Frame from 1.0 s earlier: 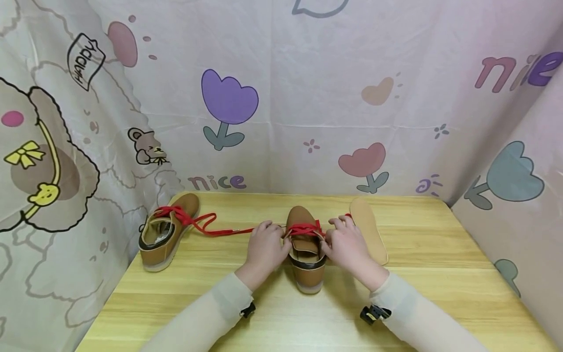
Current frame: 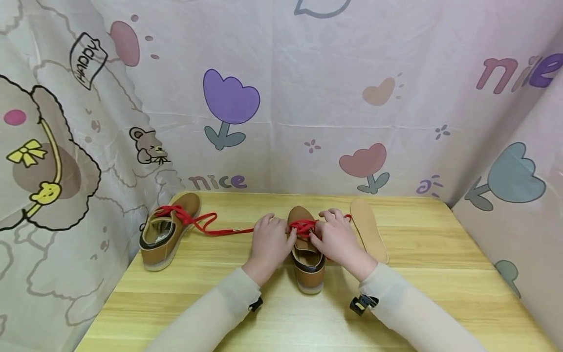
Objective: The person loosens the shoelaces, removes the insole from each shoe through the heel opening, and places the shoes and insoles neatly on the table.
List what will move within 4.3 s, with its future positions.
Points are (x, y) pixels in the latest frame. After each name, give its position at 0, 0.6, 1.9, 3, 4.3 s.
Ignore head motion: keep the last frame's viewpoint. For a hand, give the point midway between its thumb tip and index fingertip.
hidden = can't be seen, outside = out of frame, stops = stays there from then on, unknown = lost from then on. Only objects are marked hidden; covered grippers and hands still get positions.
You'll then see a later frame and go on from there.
left hand: (284, 235) (278, 231) (282, 234) (283, 218) (289, 214)
right hand: (311, 238) (321, 236) (316, 239) (318, 245) (322, 251)

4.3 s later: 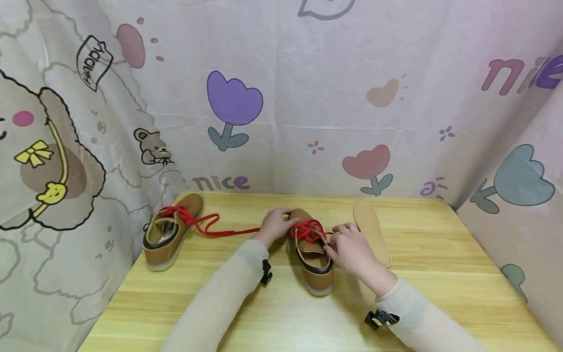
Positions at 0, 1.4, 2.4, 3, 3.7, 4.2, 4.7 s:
left hand: (291, 216) (283, 218) (273, 230) (272, 236) (272, 244) (270, 247) (270, 248)
right hand: (324, 253) (333, 253) (328, 241) (334, 243) (335, 243) (333, 241) (328, 238)

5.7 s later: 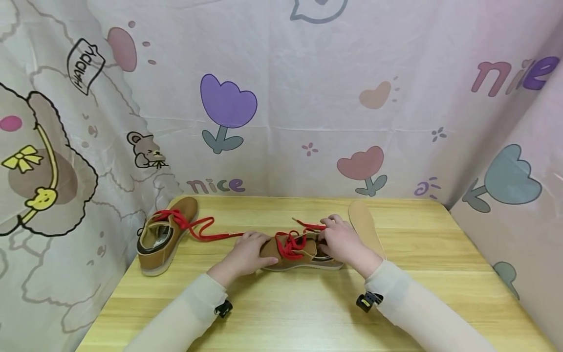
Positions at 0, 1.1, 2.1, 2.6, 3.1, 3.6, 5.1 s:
tan insole: (313, 248) (313, 247) (322, 239) (322, 240) (328, 235) (333, 244) (353, 240)
right hand: (314, 247) (317, 249) (325, 230) (320, 231) (334, 227) (336, 239) (369, 235)

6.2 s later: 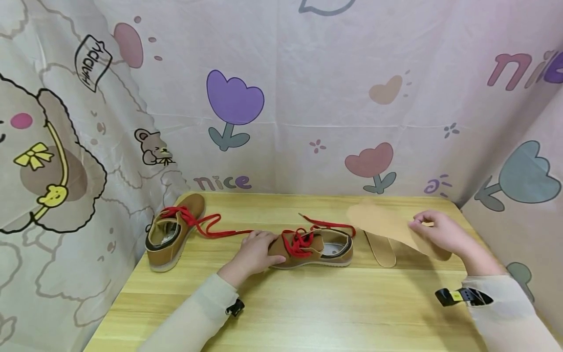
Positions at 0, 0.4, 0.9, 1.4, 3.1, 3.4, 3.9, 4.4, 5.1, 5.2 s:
tan insole: (395, 226) (406, 224) (415, 225) (411, 232) stops
right hand: (410, 228) (421, 227) (427, 227) (427, 239) (416, 230) (404, 226) (386, 227) (367, 232) (344, 240) (344, 241)

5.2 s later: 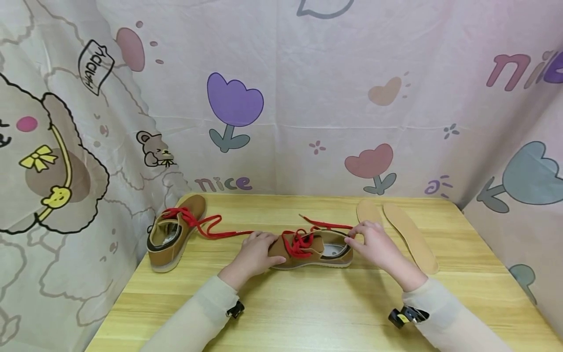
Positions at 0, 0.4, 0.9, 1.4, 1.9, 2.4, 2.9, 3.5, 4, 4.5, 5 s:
left hand: (276, 249) (280, 244) (281, 237) (275, 241) (274, 242) (278, 228) (282, 223) (292, 239) (294, 240) (288, 236) (284, 234)
right hand: (344, 242) (346, 245) (347, 254) (346, 242) (341, 245) (339, 254) (335, 260) (327, 247) (324, 251) (317, 257) (312, 258)

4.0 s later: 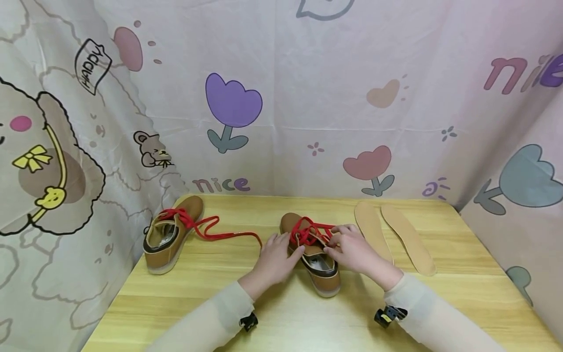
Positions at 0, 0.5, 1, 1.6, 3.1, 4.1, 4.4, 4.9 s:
brown shoe with red laces: (311, 252) (307, 253) (302, 253) (301, 253) (303, 254) (301, 252) (295, 250) (278, 246)
left hand: (292, 241) (286, 237) (282, 236) (282, 236) (305, 232) (312, 243) (305, 241) (285, 237)
right hand: (323, 253) (315, 258) (311, 259) (309, 259) (329, 257) (345, 253) (353, 250) (367, 246)

